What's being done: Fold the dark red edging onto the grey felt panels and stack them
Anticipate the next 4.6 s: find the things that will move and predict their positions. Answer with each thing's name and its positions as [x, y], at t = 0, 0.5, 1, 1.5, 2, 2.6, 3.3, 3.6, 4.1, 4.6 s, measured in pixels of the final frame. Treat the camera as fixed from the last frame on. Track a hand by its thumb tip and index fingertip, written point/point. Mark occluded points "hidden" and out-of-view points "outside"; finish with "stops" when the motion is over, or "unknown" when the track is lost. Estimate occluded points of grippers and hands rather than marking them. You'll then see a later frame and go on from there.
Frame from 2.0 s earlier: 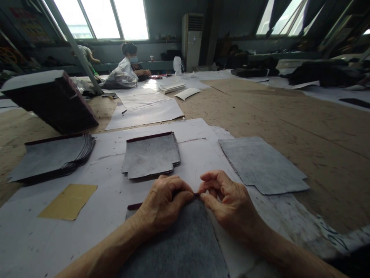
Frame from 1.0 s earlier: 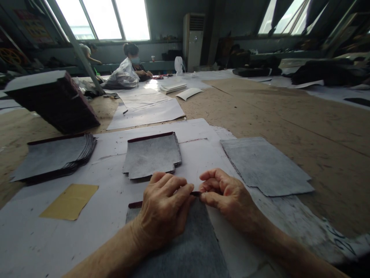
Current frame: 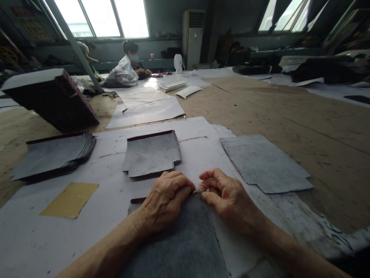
grey felt panel with dark red edging: [178, 243] [178, 244] [176, 243] [174, 242] [177, 245] [178, 247] [174, 256] [171, 243] [171, 201] [163, 188]
left hand: [189, 185]/[194, 193] [191, 190]/[193, 192] [187, 185]/[190, 186] [188, 193]/[198, 190] [186, 195]/[199, 201] [184, 206]/[203, 197] [181, 201]/[182, 193] [180, 199]/[181, 192] [153, 191]/[151, 202] [129, 171]/[131, 181]
right hand: [206, 193]/[201, 180] [205, 193]/[201, 180] [206, 194]/[202, 182] [218, 201]/[200, 194] [217, 207]/[197, 195] [219, 205]/[203, 197] [199, 188]/[192, 190] [189, 192]/[190, 202] [193, 184]/[200, 197] [187, 159]/[188, 167]

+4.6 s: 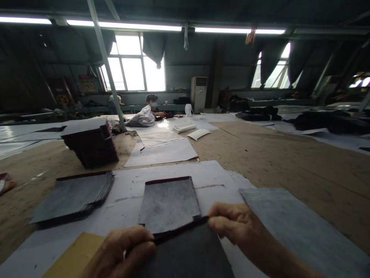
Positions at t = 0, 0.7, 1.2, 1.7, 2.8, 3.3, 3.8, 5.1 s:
grey felt panel with dark red edging: [185, 259] [169, 206] stops
grey felt panel with dark red edging: [304, 230] [304, 230] [304, 230] [295, 227] hidden hidden outside outside
left hand: [151, 231]/[149, 243] [152, 180]/[153, 181] [150, 179]/[151, 176] [200, 262]/[200, 240] [281, 236]/[263, 212] [236, 208]/[242, 234] outside/[171, 270] outside
right hand: [212, 221]/[213, 232] [192, 179]/[192, 183] [220, 196]/[216, 193] [327, 277]/[329, 271] unknown

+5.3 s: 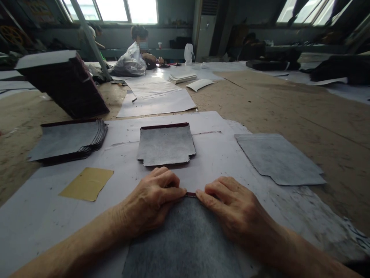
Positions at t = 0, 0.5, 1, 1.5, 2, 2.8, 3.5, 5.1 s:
grey felt panel with dark red edging: [182, 246] [183, 244] [183, 239] [185, 238] [179, 244] [175, 236] [169, 230] [177, 237]
left hand: [176, 194]/[189, 198] [170, 195]/[185, 200] [170, 195]/[190, 197] [171, 194]/[190, 195] [173, 197]/[189, 199] [152, 196]/[166, 198] [136, 192]/[150, 197] [129, 220]/[142, 214]
right hand: [208, 198]/[198, 195] [212, 207]/[198, 199] [224, 201]/[212, 199] [231, 202]/[221, 204] [211, 194]/[196, 195] [197, 200]/[178, 192] [179, 201]/[161, 191] [171, 195]/[171, 194]

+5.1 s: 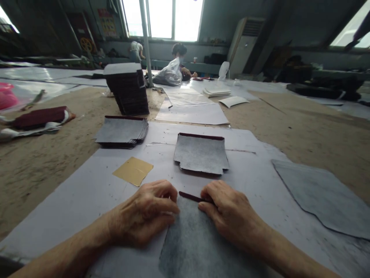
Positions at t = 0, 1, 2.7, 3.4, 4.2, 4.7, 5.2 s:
grey felt panel with dark red edging: [205, 246] [214, 207] [202, 154] stops
grey felt panel with dark red edging: [323, 195] [323, 195] [323, 195] [326, 195] [262, 218] [212, 236] [208, 244]
left hand: [171, 213]/[182, 212] [177, 185]/[173, 186] unknown
right hand: [204, 203]/[204, 202] [263, 203]/[271, 216] [330, 211]/[325, 206] [330, 199]/[334, 210] unknown

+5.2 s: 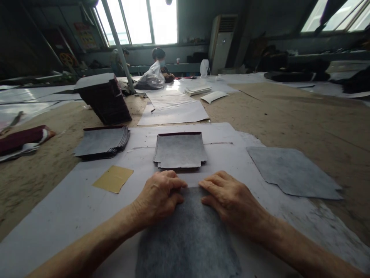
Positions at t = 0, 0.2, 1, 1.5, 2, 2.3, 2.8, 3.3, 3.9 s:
grey felt panel with dark red edging: [186, 236] [185, 235] [186, 233] [185, 239] [175, 235] [174, 232] [170, 222] [161, 216] [156, 217]
left hand: [179, 195]/[190, 187] [180, 192]/[190, 192] [179, 194]/[190, 195] [178, 197]/[188, 199] [167, 194]/[183, 189] [158, 195]/[173, 194] [156, 199]/[172, 194] [142, 199]/[157, 194] [137, 225]/[151, 212]
right hand: [207, 193]/[200, 185] [208, 190]/[202, 191] [218, 198]/[204, 191] [225, 187]/[211, 182] [197, 197]/[189, 197] [197, 196]/[182, 192] [180, 197]/[174, 198] [172, 198]/[162, 191] [168, 197]/[151, 193]

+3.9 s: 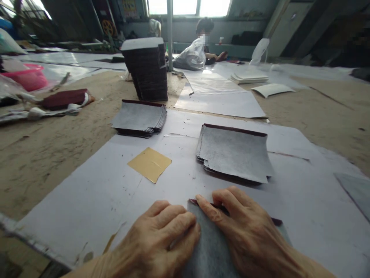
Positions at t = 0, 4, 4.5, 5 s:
grey felt panel with dark red edging: [220, 251] [232, 153] stops
grey felt panel with dark red edging: [358, 193] outside outside outside
left hand: [186, 245]/[204, 232] [236, 224]/[245, 212] [241, 223]/[256, 224] [236, 226]/[259, 232]
right hand: [223, 216]/[198, 200] outside [278, 232]/[264, 225] [301, 260]/[268, 238]

